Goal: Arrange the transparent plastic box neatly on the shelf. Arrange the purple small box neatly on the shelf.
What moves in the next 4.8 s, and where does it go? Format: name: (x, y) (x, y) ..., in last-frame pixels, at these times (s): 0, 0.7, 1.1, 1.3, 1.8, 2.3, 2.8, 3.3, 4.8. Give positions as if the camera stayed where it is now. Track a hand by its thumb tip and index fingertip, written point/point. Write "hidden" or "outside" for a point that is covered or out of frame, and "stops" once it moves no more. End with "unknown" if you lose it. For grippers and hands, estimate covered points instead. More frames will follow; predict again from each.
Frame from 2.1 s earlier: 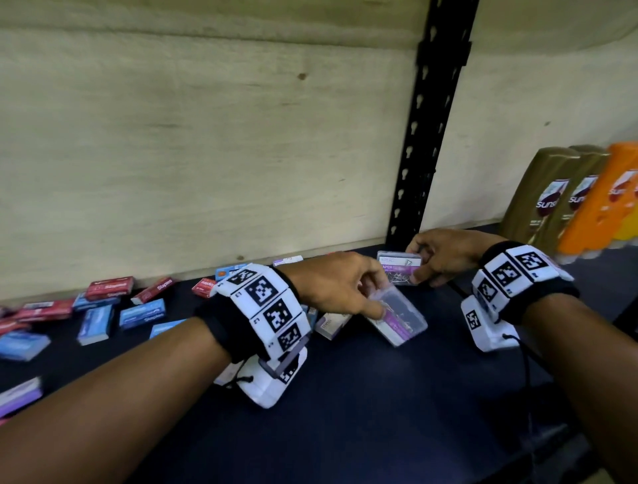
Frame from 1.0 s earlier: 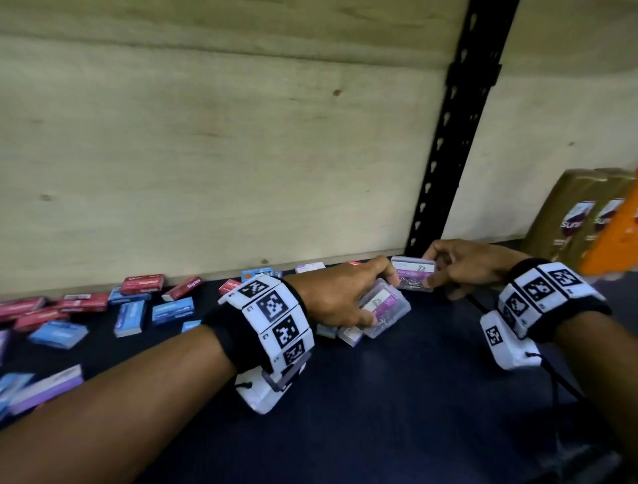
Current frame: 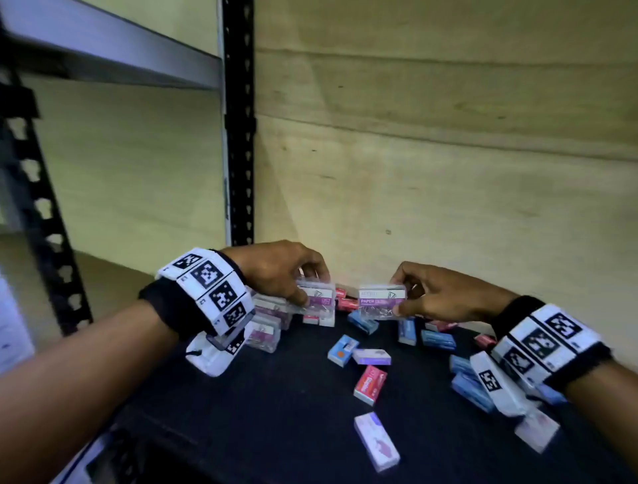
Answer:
transparent paper clip box with purple label: (316, 298) (191, 343) (190, 339) (190, 340) (194, 340) (192, 338) (192, 343) (192, 343) hidden
transparent paper clip box with purple label: (382, 301) (261, 358) (254, 361) (254, 362) (242, 357) stops
small purple and white box: (327, 319) (327, 319) (327, 319) (327, 319) (327, 319) (327, 319) (327, 319) (327, 319) (387, 322)
left hand: (310, 304)/(327, 280) (181, 347)/(206, 325) (180, 338)/(207, 315) (178, 336)/(202, 318) (182, 336)/(206, 318) (180, 337)/(204, 317) (245, 308)/(254, 292) (324, 299)/(323, 287) (386, 335)/(384, 313)
right hand: (392, 312)/(392, 294) (265, 379)/(272, 347) (254, 372)/(263, 341) (265, 367)/(247, 340) (251, 364)/(232, 341) (249, 365)/(230, 342) (340, 324)/(328, 304) (377, 321)/(383, 315) (420, 364)/(424, 353)

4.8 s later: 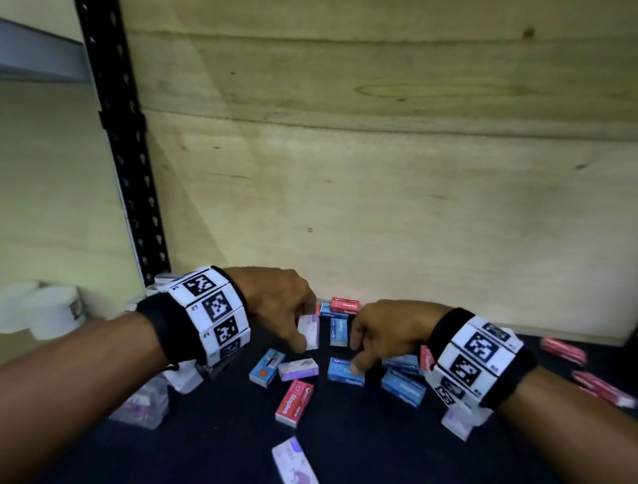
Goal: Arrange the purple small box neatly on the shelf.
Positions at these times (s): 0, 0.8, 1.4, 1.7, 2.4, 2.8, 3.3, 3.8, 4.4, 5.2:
small purple and white box: (309, 330) (372, 330) (564, 368) outside outside outside hidden hidden hidden outside
small purple and white box: (298, 369) (298, 369) (445, 370) (601, 452) outside outside outside stops
small purple and white box: (458, 423) (458, 423) (458, 423) (458, 423) (458, 423) (458, 423) (458, 423) (460, 414) (507, 354) (636, 377)
left hand: (308, 346)/(309, 319) (309, 383)/(306, 360) (458, 386)/(448, 362) (636, 480)/(609, 439) outside/(614, 459) outside/(613, 460) (432, 367)/(417, 351) (317, 339)/(316, 328) (372, 314)/(366, 310) (501, 345)/(495, 322)
right hand: (347, 369)/(354, 355) (371, 325)/(387, 336) (564, 364)/(584, 374) outside outside outside (553, 373)/(562, 369) (486, 428)/(454, 401) (523, 374)/(512, 351) outside

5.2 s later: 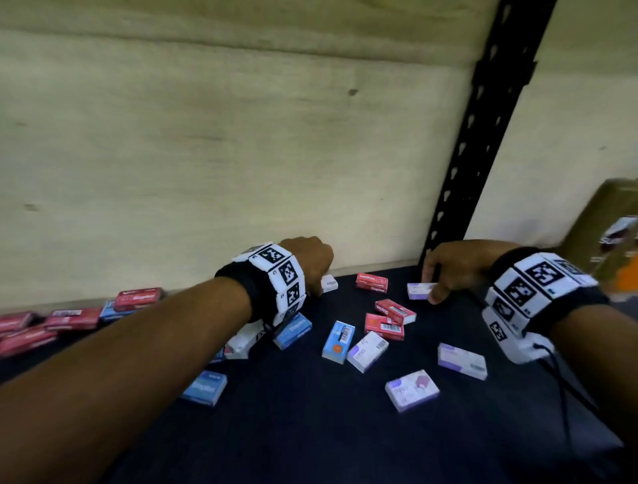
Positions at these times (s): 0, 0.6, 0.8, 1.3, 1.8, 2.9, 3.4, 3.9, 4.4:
small purple and white box: (422, 290) (445, 290) (443, 289) (443, 288) hidden hidden (451, 297) stops
small purple and white box: (328, 283) (412, 289) (419, 290) (415, 291) hidden hidden (415, 298) stops
small purple and white box: outside outside outside outside outside outside (431, 452) (445, 448) (459, 435)
small purple and white box: (368, 351) (368, 351) (368, 351) (368, 351) (368, 351) (377, 355) (515, 402) (524, 406) (507, 394)
left hand: (321, 294)/(318, 271) (412, 302)/(395, 283) (419, 301)/(405, 284) (405, 292)/(389, 273) (268, 359)/(266, 333) outside (439, 483)/(427, 442) (434, 482)/(413, 426) (456, 461)/(429, 414)
right hand: (430, 302)/(427, 288) (456, 303)/(453, 289) (452, 303)/(450, 289) (455, 301)/(450, 279) (376, 332)/(370, 312) (374, 377)/(372, 344) (520, 426)/(522, 383) (524, 438)/(556, 412) (502, 418)/(538, 395)

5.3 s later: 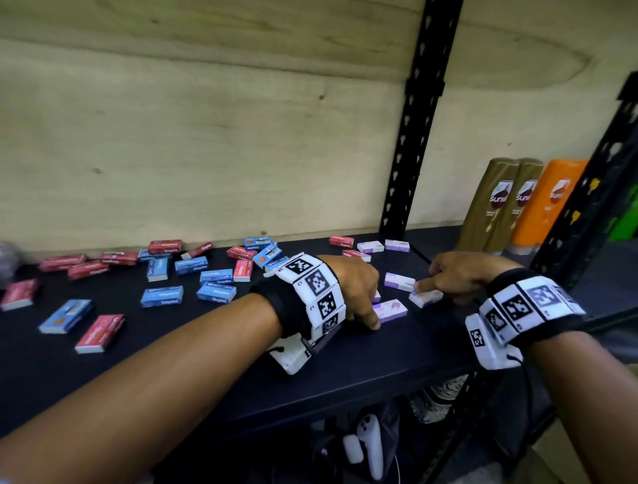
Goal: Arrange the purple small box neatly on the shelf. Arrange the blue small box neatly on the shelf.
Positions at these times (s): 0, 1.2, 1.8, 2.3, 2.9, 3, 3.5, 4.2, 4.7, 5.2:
small purple and white box: (389, 310) hidden hidden (375, 308) stops
small blue staples box: (158, 268) (153, 266) (155, 262) (167, 273) (268, 320) stops
small blue staples box: (190, 264) (190, 264) (187, 268) (225, 256) (324, 311) stops
small blue staples box with orange sticker: (150, 255) (150, 255) (150, 255) (150, 255) (150, 255) (150, 255) (150, 255) (154, 255) (169, 261) (151, 265)
left hand: (384, 323)/(369, 301) (156, 265)/(126, 267) (148, 275)/(120, 270) (153, 281)/(144, 277) (251, 331)/(247, 318) (253, 334)/(248, 318) (145, 266)/(137, 257) (139, 259)/(140, 252) (154, 261)/(153, 253) (143, 267)/(142, 260)
right hand: (412, 286)/(433, 284) (194, 265)/(183, 251) (192, 274)/(183, 262) (230, 268)/(225, 252) (325, 323)/(322, 307) (327, 327)/(323, 310) (227, 261)/(230, 250) (163, 251)/(175, 235) (175, 248)/(187, 234) (183, 250)/(196, 246)

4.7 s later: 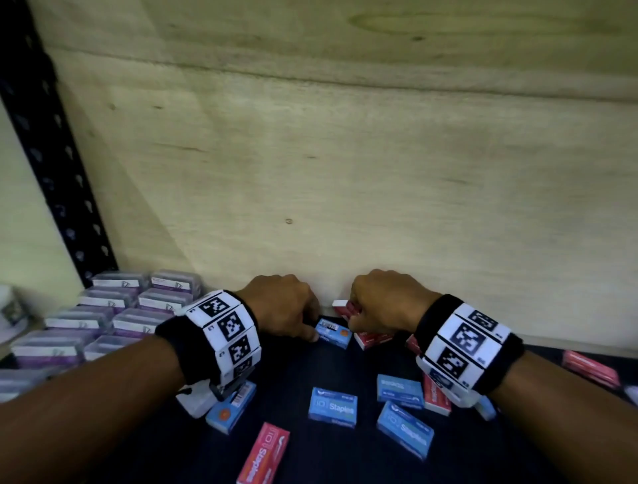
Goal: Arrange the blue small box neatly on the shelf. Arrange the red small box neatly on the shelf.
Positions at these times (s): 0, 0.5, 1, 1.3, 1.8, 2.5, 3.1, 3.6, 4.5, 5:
small blue staples box with orange sticker: (333, 332) (316, 337) (307, 374) (322, 366) (416, 482) outside stops
small blue staples box: (400, 390) (400, 390) (400, 390) (396, 386) (484, 430) (482, 451) stops
small blue staples box: (333, 407) (333, 407) (333, 407) (333, 407) (334, 407) (334, 408) (395, 422) (484, 457) hidden hidden
small blue staples box: (405, 430) (405, 430) (405, 430) (405, 430) (405, 430) (405, 430) (475, 439) outside hidden hidden
small red staples box: (344, 308) (346, 323) (347, 329) (347, 329) (347, 329) (347, 329) (347, 329) (347, 329) (335, 331) (352, 345)
left hand: (321, 336)/(318, 318) (312, 347)/(308, 328) (302, 386)/(296, 365) (320, 382)/(310, 357) outside/(397, 459) (342, 448)/(339, 400) (397, 455)/(383, 411) outside/(457, 443) (260, 340)/(255, 315) (248, 331)/(252, 309)
right hand: (347, 324)/(365, 310) (354, 328)/(367, 321) (380, 368)/(377, 352) (414, 408)/(414, 390) (531, 482)/(525, 454) (445, 462)/(450, 426) (494, 470)/(480, 424) outside/(592, 479) (323, 349)/(322, 318) (295, 334)/(304, 312)

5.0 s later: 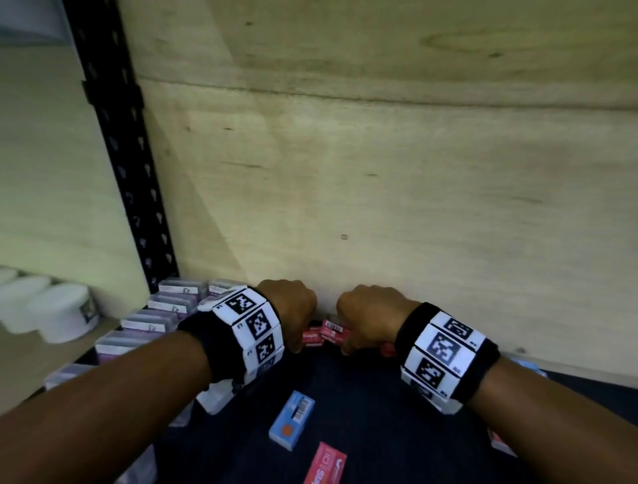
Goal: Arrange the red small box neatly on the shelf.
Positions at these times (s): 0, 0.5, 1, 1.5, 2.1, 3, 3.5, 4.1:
small red staples box: (405, 367) (421, 383) (421, 383) (421, 383) (421, 383) (420, 380) (402, 392) (404, 409)
small red staples box: (312, 336) (345, 349) (347, 337) (351, 335) (348, 333) stops
small red staples box: (334, 332) (380, 346) (386, 337) (396, 341) (383, 340) (391, 344) stops
small red staples box: (325, 466) (325, 466) (325, 466) (325, 466) (325, 466) (325, 466) (322, 468) (346, 449)
left hand: (298, 344)/(301, 322) (329, 363)/(336, 335) (336, 335)/(341, 322) (339, 340)/(341, 321) (337, 335)/(339, 319) (330, 368)/(319, 343) outside/(342, 450) outside/(370, 426)
right hand: (345, 351)/(353, 328) (393, 356)/(394, 339) (398, 331)/(405, 338) (405, 344)/(410, 329) (383, 347)/(393, 333) (423, 404)/(417, 364) (423, 428)/(393, 380) (426, 432)/(418, 412)

